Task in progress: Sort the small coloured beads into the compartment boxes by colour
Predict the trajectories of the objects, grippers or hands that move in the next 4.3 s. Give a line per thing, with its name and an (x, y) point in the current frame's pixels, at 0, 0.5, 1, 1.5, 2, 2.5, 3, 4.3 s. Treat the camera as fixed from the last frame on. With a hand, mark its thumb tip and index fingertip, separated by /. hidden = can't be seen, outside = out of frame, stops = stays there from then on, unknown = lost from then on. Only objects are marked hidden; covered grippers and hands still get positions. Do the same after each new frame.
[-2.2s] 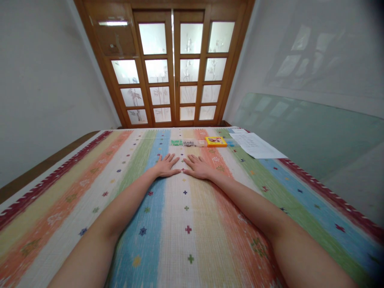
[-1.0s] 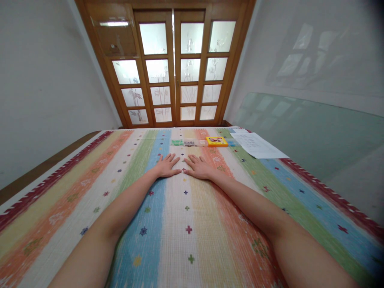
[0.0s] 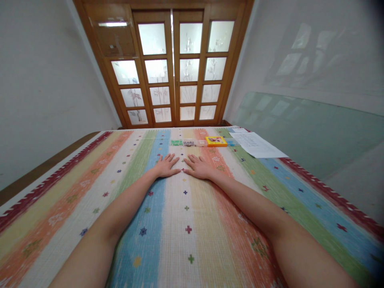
yellow plastic case with cartoon lid: (216, 142) (216, 142) (216, 142) (216, 142) (212, 140) (198, 146) (185, 149) (185, 148)
clear plastic box for blue beads: (231, 143) (231, 143) (231, 143) (225, 145) (220, 147) (215, 148) (206, 149) (207, 149)
small clear plastic box: (201, 143) (201, 143) (201, 143) (201, 143) (201, 143) (183, 149) (171, 152) (171, 149)
clear plastic box for dark beads: (190, 144) (190, 144) (190, 144) (190, 144) (190, 144) (170, 149) (158, 151) (159, 149)
clear plastic box for green beads: (176, 143) (176, 143) (176, 143) (176, 143) (177, 142) (159, 148) (146, 149) (143, 148)
right hand: (183, 171)/(184, 160) (183, 171)/(184, 160) (185, 169)/(184, 160) (221, 137)/(222, 138) (218, 142)/(221, 140) (199, 152)/(205, 145) (188, 155)/(192, 148) (189, 153)/(192, 145)

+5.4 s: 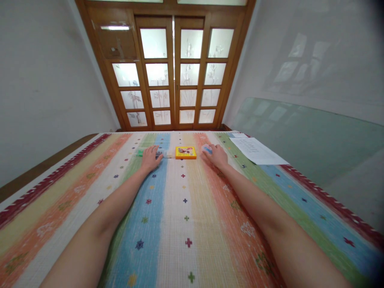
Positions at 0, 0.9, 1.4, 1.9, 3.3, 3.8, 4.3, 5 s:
clear plastic box for blue beads: (207, 150) (169, 165) (173, 162) (173, 161) (172, 158) (175, 156) (203, 149) (207, 155)
left hand: (162, 155)/(159, 146) (171, 171)/(171, 161) (171, 166)/(171, 156) (167, 159)/(169, 160) (173, 156)/(172, 153) (172, 156)/(173, 163) (179, 173)/(180, 166) (177, 170)/(178, 171)
right hand: (204, 151)/(208, 146) (175, 168)/(174, 165) (180, 161)/(179, 162) (181, 158)/(177, 156) (176, 162)/(174, 151) (182, 159)/(175, 150) (207, 151)/(204, 148) (183, 159)/(182, 147)

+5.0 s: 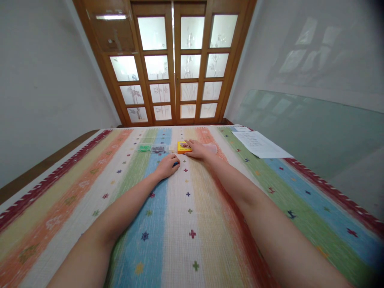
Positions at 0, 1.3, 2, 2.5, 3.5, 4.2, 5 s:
yellow plastic case with cartoon lid: (186, 147) (174, 150) (173, 145) (174, 144) (168, 143) (170, 145) (170, 146)
left hand: (180, 165)/(181, 165) (164, 147)/(166, 144) (163, 149)/(163, 146) (157, 149)/(155, 144) (155, 145)/(155, 141) (162, 144)/(163, 142) (165, 146)/(166, 147)
right hand: (186, 154)/(185, 142) (174, 152)/(175, 143) (184, 145)/(179, 141) (190, 141)/(181, 142) (181, 144)/(174, 142) (173, 155)/(171, 140) (175, 156)/(171, 144)

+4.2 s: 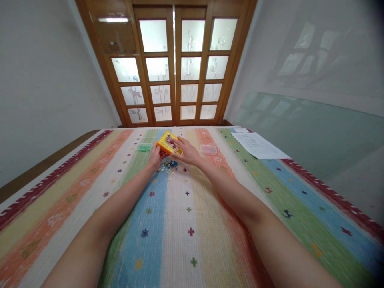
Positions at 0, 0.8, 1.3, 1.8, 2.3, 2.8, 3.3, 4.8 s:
yellow plastic case with cartoon lid: (170, 145) (170, 146) (183, 140) (187, 147) stops
left hand: (162, 144)/(163, 142) (165, 146)/(166, 146) (164, 147)/(165, 147) (162, 151)/(163, 150) (163, 153)/(164, 152) (171, 155)/(167, 149) (171, 155)/(169, 147) (165, 153)/(167, 141)
right hand: (172, 154)/(171, 140) (175, 156)/(171, 144) (190, 147)/(185, 139) (190, 152)/(187, 146) (173, 152)/(170, 145) (173, 156)/(171, 151) (177, 151)/(175, 148) (175, 155)/(172, 148)

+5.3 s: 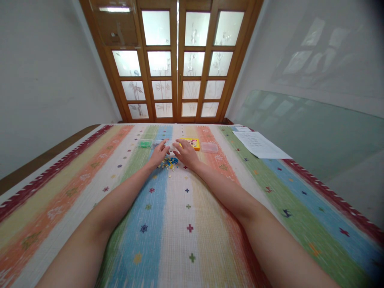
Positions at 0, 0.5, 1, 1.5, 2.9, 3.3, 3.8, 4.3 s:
clear plastic box for dark beads: (156, 144) (156, 144) (156, 144) (153, 146) (168, 148) (168, 147) (168, 151) (171, 148)
left hand: (169, 147)/(170, 141) (160, 143)/(161, 143) (148, 146)/(150, 145) (149, 145)/(151, 143) (165, 147)/(164, 138) (163, 149)/(164, 141) (164, 152)/(171, 144) (167, 152)/(172, 139)
right hand: (174, 151)/(172, 146) (176, 148)/(174, 145) (168, 147)/(167, 143) (157, 150)/(157, 142) (175, 141)/(172, 142) (173, 144)/(171, 142) (175, 151)/(171, 147) (179, 150)/(174, 145)

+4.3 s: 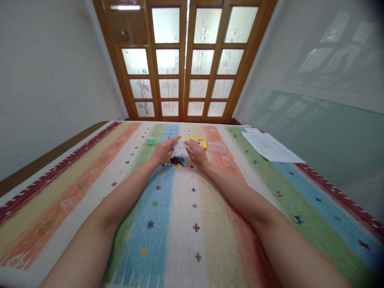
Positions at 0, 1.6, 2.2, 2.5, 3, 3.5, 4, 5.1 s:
clear plastic box for dark beads: (179, 147) (172, 142) stops
clear plastic box for green beads: (152, 142) (152, 142) (154, 141) (150, 139) (180, 147) (178, 150) (182, 152) (177, 146)

